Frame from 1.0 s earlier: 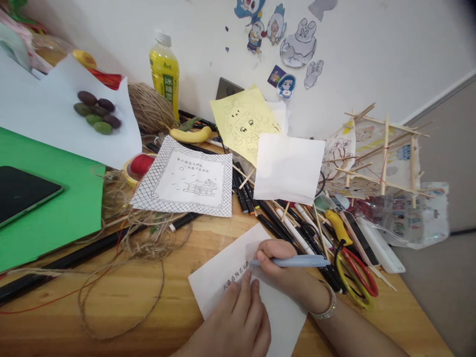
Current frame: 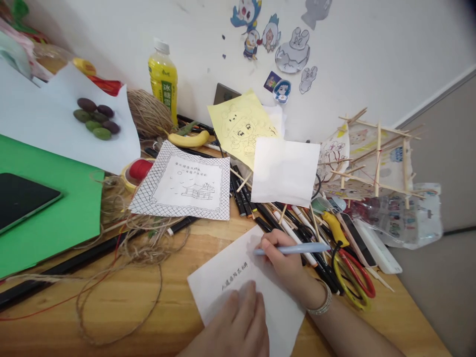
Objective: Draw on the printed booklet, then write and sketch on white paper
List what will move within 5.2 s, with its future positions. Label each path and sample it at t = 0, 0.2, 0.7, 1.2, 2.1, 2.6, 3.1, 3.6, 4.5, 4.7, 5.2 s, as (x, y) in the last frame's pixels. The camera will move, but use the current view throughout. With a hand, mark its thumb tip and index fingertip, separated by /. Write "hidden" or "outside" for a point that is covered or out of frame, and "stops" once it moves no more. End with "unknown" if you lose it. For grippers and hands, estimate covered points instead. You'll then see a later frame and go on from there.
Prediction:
light blue pen: (292, 249) (302, 245) (279, 271) (279, 277) (278, 276) (279, 275) (279, 272) (279, 272) (284, 273) stops
left hand: (266, 334)/(262, 317) (262, 334)/(262, 323) (265, 331)/(264, 318) (264, 330)/(266, 312) (271, 333)/(265, 311) (271, 335)/(267, 309) (268, 335)/(266, 314) (269, 336)/(268, 314) (266, 336)/(267, 316) stops
right hand: (262, 241)/(269, 259) (272, 229)/(276, 247) (242, 264)/(253, 286) (244, 264)/(255, 285) (246, 262)/(257, 280) (245, 264)/(260, 283) (246, 263)/(254, 282) (247, 263)/(256, 283) (248, 258)/(256, 280) stops

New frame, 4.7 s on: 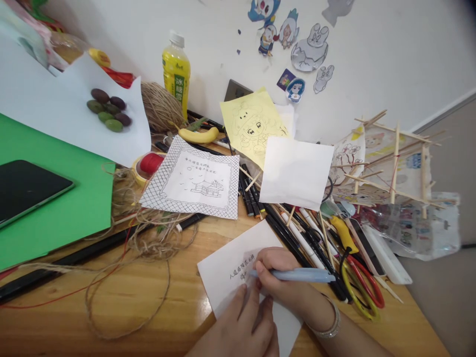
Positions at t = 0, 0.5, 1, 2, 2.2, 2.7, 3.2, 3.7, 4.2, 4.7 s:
light blue pen: (292, 275) (292, 273) (296, 272) (295, 273) (295, 273) (299, 266) stops
left hand: (274, 341)/(273, 321) (277, 340)/(273, 322) (272, 339)/(269, 323) (271, 332)/(267, 315) (272, 333)/(268, 315) (269, 330)/(268, 314) (270, 328)/(268, 307) (271, 325)/(268, 309) (271, 328)/(268, 310) (271, 331)/(268, 311)
right hand: (255, 260)/(266, 282) (257, 261)/(267, 281) (260, 258)/(268, 278) (260, 258)/(268, 278) (260, 258)/(268, 279) (264, 255)/(268, 274) (258, 257)/(268, 277) stops

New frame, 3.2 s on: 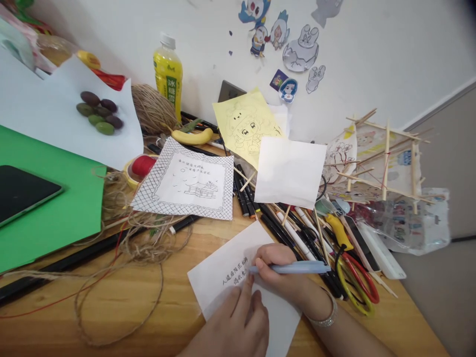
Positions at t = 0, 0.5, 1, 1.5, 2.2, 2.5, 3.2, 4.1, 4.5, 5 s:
left hand: (266, 328)/(264, 308) (267, 325)/(264, 309) (266, 328)/(264, 310) (266, 331)/(264, 311) (266, 332)/(258, 322) (264, 332)/(257, 324) (265, 332)/(258, 323) (264, 327)/(265, 303) stops

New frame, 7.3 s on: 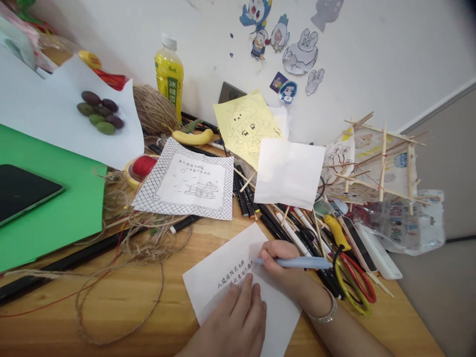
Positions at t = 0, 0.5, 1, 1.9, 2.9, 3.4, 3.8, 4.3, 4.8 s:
light blue pen: (293, 263) (292, 260) (292, 259) (361, 252) (319, 245) (339, 241) (338, 241) (322, 236) (332, 241)
white paper with two handwritten lines: (246, 296) (246, 296) (246, 296) (241, 281) (249, 266) (273, 239) (271, 229) (275, 234) (275, 229)
left hand: (263, 325)/(264, 305) (262, 327)/(264, 304) (262, 333)/(264, 304) (254, 312)/(247, 304) (244, 227)/(241, 217) (256, 215)/(243, 209) (248, 205)/(244, 208) (260, 223)/(252, 219) (275, 217)/(261, 210)
right hand: (262, 250)/(269, 269) (262, 251)/(267, 269) (263, 250)/(269, 268) (324, 222)/(320, 241) (304, 227)/(289, 220) (324, 217)/(309, 214) (330, 215)/(314, 212) (317, 212)/(303, 208) (326, 214)/(309, 209)

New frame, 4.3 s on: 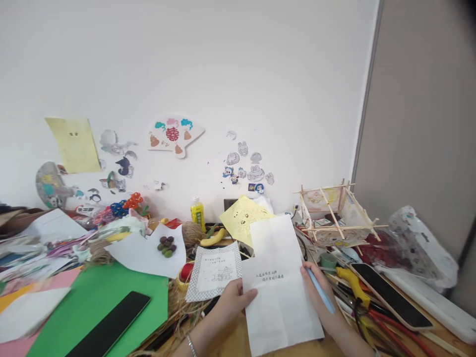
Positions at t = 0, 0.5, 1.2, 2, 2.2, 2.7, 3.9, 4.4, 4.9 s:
light blue pen: (320, 290) (324, 291) (309, 297) (296, 310) (296, 304) (304, 317) (304, 314) stops
white paper with two handwritten lines: (281, 299) (272, 292) (279, 320) (285, 329) (281, 322) stops
left hand: (260, 289)/(260, 290) (252, 277)/(257, 278) outside outside outside outside outside/(284, 355) stops
right hand: (301, 267)/(298, 267) (303, 265)/(298, 266) (293, 275)/(289, 272) (274, 308)/(276, 306) (277, 307)/(277, 309) (281, 312)/(292, 327) (281, 314)/(292, 331) stops

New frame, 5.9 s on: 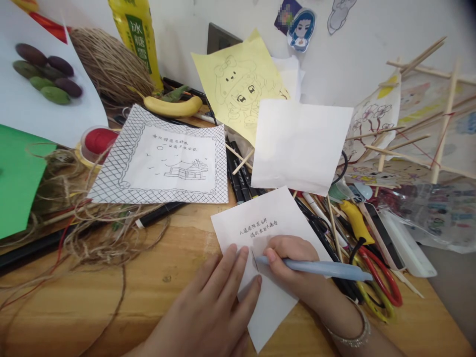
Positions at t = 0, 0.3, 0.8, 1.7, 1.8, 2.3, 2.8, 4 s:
right hand: (267, 245)/(273, 271) (269, 247)/(274, 274) (267, 249)/(276, 273) (268, 244)/(273, 266) (269, 243)/(273, 266) (270, 244)/(276, 266) (268, 245)/(276, 266) (269, 255)/(280, 280)

